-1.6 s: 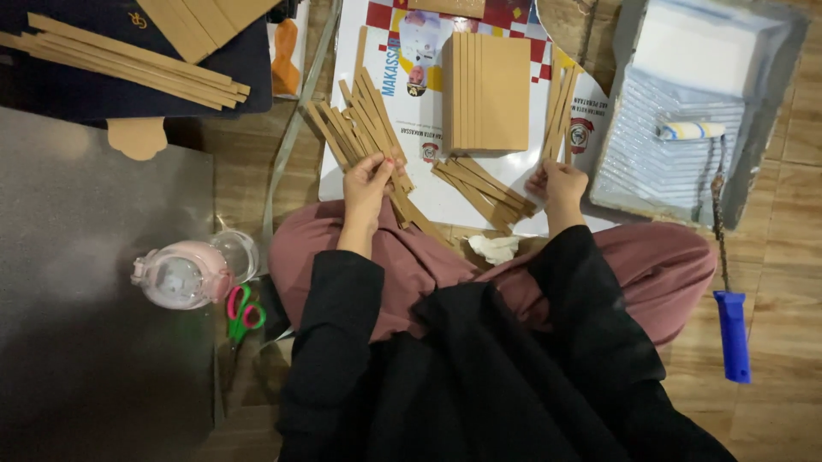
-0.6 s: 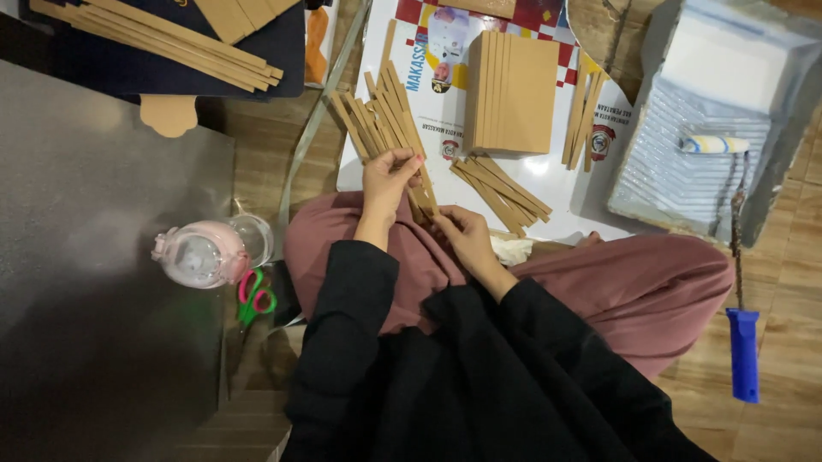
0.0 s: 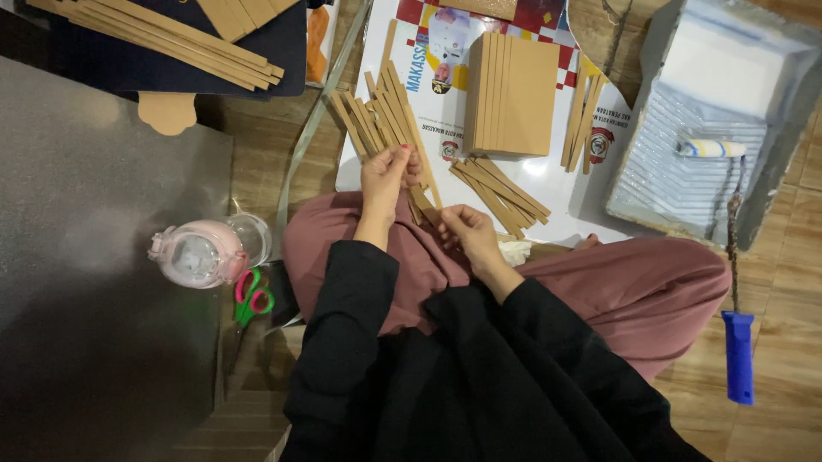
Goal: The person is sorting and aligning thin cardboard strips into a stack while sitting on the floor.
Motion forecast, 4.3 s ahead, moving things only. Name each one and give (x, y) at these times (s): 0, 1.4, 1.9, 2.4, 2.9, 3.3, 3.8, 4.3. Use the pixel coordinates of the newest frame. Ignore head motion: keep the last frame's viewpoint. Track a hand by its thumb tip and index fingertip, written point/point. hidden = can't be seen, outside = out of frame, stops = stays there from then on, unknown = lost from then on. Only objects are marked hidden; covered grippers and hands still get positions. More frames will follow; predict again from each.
thin cardboard strip: (421, 151) (583, 120) stops
thin cardboard strip: hidden hidden hidden (383, 129) (408, 140) (414, 143) (439, 175) (495, 185)
left hand: (406, 147)/(411, 148) (366, 144)/(356, 137) (371, 143)/(360, 135) (394, 138)/(394, 134) (403, 145)/(402, 141) (396, 142)/(407, 148) (405, 150)/(407, 147) (407, 149)/(411, 145)
right hand: (445, 213)/(442, 217) (448, 171)/(451, 158) (408, 138)/(417, 136) (408, 150)/(414, 152) (424, 185)/(423, 182) (427, 194)/(427, 188) (465, 209)/(461, 200) (527, 212)/(524, 207)

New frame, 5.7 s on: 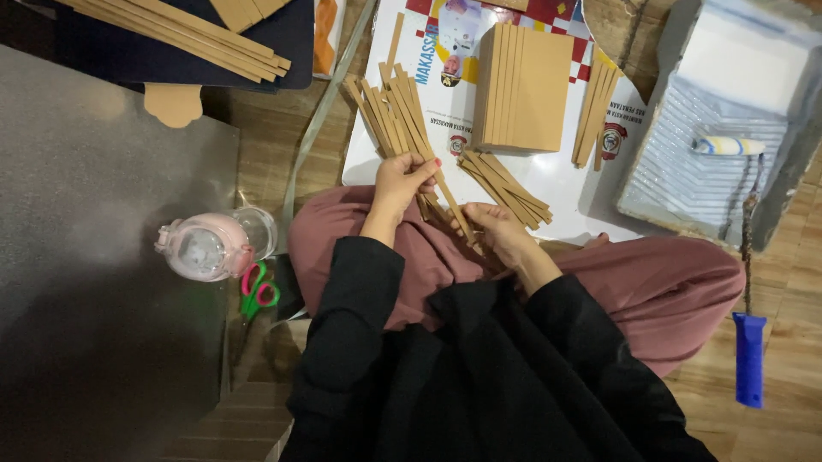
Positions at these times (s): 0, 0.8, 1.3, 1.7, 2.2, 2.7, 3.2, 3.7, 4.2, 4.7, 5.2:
thin cardboard strip: (450, 199) (498, 173) hidden hidden hidden hidden hidden hidden hidden hidden hidden
thin cardboard strip: hidden hidden hidden hidden (419, 160) (466, 153) (508, 179) hidden hidden hidden hidden
thin cardboard strip: hidden hidden hidden hidden hidden hidden hidden (420, 138) (405, 153) (435, 168) (468, 185)
left hand: (435, 162)/(431, 167) (358, 140)/(373, 130) (370, 140)/(381, 134) (374, 143)/(377, 133) (376, 142)/(375, 134) (377, 144)/(377, 135) (373, 144)/(372, 136) (375, 147)/(372, 138) (408, 144)/(405, 138) (413, 140)/(427, 137) (350, 136)/(367, 126)
right hand: (468, 207)/(458, 214) (510, 203)/(512, 192) (456, 228)/(461, 222) (425, 208)/(438, 199) (438, 201)/(443, 201) (473, 208)/(476, 198) (535, 206)/(534, 197) (430, 171)/(438, 167) (444, 177)/(449, 178) (459, 191)/(461, 181) (458, 175)/(467, 175)

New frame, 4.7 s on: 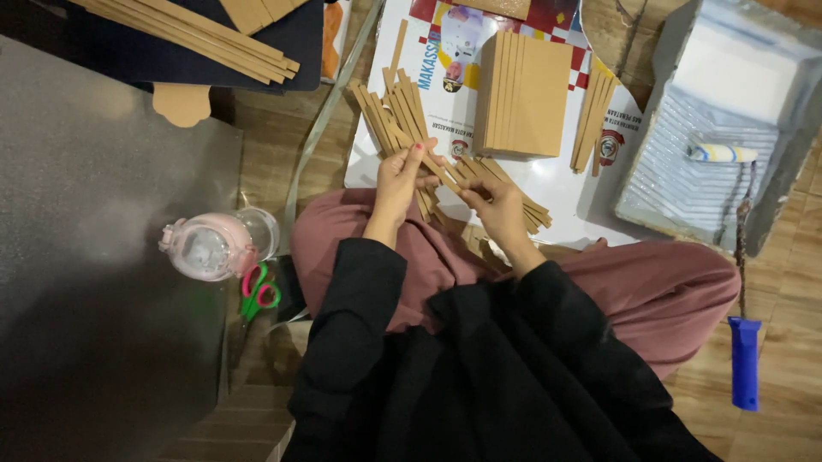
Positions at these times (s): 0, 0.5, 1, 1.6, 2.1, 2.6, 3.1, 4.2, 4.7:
thin cardboard strip: (439, 172) (471, 189) hidden hidden hidden hidden hidden hidden hidden
thin cardboard strip: hidden hidden (419, 139) (413, 154) (453, 163) (448, 192) (433, 151) stops
left hand: (418, 144)/(432, 141) (356, 139)/(373, 130) (376, 138)/(383, 135) (419, 147)/(417, 148) (391, 134)/(406, 134) (443, 162)/(441, 156) (421, 142)/(431, 154) (435, 155)/(433, 153) (435, 157)/(433, 153)
right hand: (463, 194)/(464, 185) (462, 179)/(471, 179) (431, 170)/(439, 169) (431, 184)/(440, 180) (471, 186)/(473, 177) (456, 205)/(450, 202) (449, 208)/(447, 200) (472, 208)/(464, 199) (438, 194)/(441, 190)

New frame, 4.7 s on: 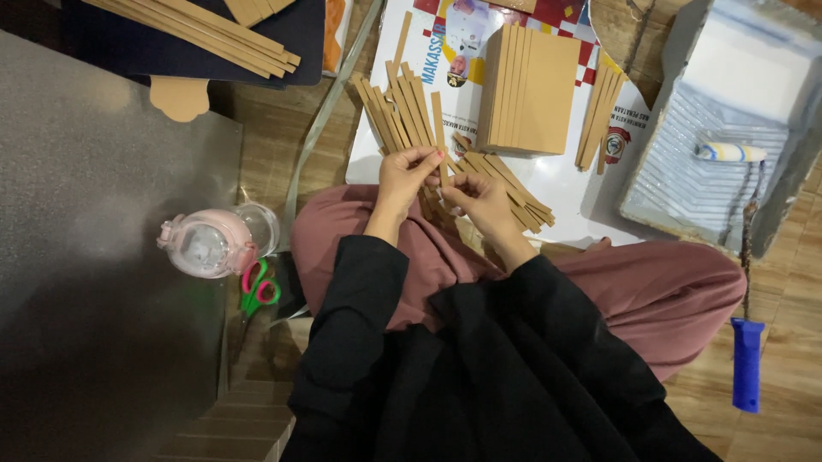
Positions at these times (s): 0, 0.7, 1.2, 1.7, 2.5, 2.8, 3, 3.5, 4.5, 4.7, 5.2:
thin cardboard strip: hidden (474, 188) (464, 181) (457, 180) (456, 179) (455, 177) (468, 186) (469, 188) hidden hidden hidden
thin cardboard strip: (441, 148) (503, 182) hidden hidden hidden hidden hidden hidden hidden hidden hidden
thin cardboard strip: hidden hidden hidden hidden hidden hidden hidden hidden (405, 124) (396, 132) (410, 141)
left hand: (438, 154)/(437, 150) (418, 143)/(420, 140) (447, 161)/(446, 162) (441, 152)/(446, 164) (443, 157)/(441, 169) (441, 156)/(443, 166) (437, 154)/(435, 161) (372, 134)/(378, 129) (395, 133)/(390, 129) (414, 138)/(413, 140) (412, 138)/(422, 133)
right hand: (441, 192)/(444, 187) (521, 201)/(528, 200) (487, 197)/(485, 200) (471, 207)/(476, 197) (462, 203)/(470, 189) (466, 197)/(469, 190) (476, 198)/(481, 193) (493, 192)/(506, 172) (420, 142)/(427, 142) (418, 154)/(425, 155) (449, 173)/(445, 170)

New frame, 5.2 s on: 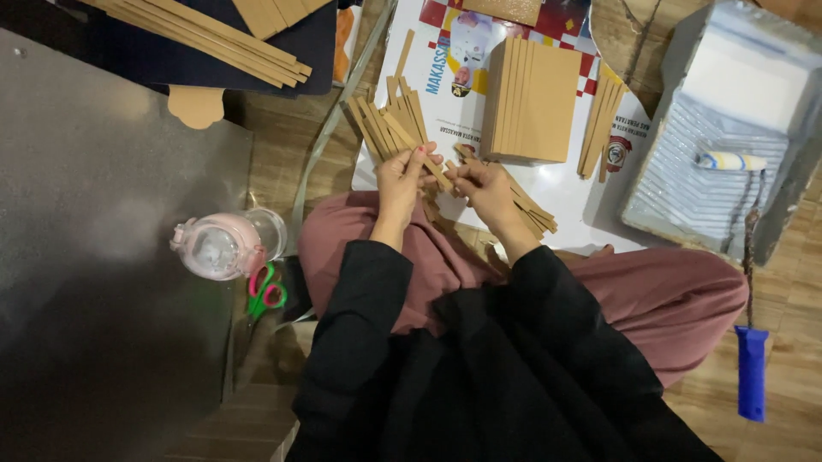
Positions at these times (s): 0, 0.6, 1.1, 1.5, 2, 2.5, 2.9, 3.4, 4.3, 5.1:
thin cardboard strip: (417, 151) (488, 183) hidden hidden hidden hidden hidden hidden hidden hidden
thin cardboard strip: hidden hidden hidden (429, 130) (427, 154) (428, 148) (432, 147) (437, 120) hidden hidden
left hand: (420, 148)/(430, 143) (370, 145)/(385, 139) (377, 148)/(378, 141) (387, 148)/(385, 137) (426, 154)/(424, 149) (429, 155)/(424, 152) (414, 144)/(426, 154) (411, 141)/(428, 148) (388, 139)/(400, 137) (382, 140)/(382, 132)
right hand: (456, 182)/(451, 179) (504, 211)/(502, 203) (439, 157)/(444, 153) (442, 154)/(445, 150) (442, 170)/(437, 165) (446, 198)/(444, 194) (444, 207)/(445, 203) (458, 179)/(461, 170) (361, 73)/(368, 72) (424, 168)/(431, 161)

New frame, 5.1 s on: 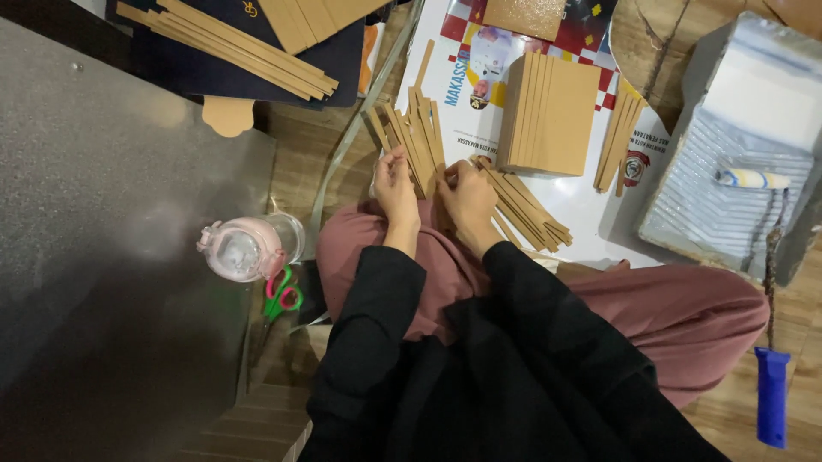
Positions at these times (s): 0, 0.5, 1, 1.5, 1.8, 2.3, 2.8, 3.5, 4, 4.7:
thin cardboard strip: hidden hidden hidden hidden hidden hidden (429, 143) (433, 160) (436, 167) (437, 175)
left hand: (402, 157)/(402, 148) (406, 162)/(406, 152) (407, 163)/(409, 154) (417, 158)/(413, 151) (411, 161)/(409, 154) (412, 162)/(412, 155) (414, 162)/(413, 155) (435, 165)/(430, 162) stops
right hand: (442, 185)/(450, 177) (443, 167)/(447, 169) (436, 171)/(443, 170) (438, 170)/(442, 167) (435, 172)/(444, 172) (436, 169)/(444, 170) (434, 170)/(441, 170) (443, 179)/(444, 172) (453, 220)/(453, 217) (456, 228)/(456, 228)

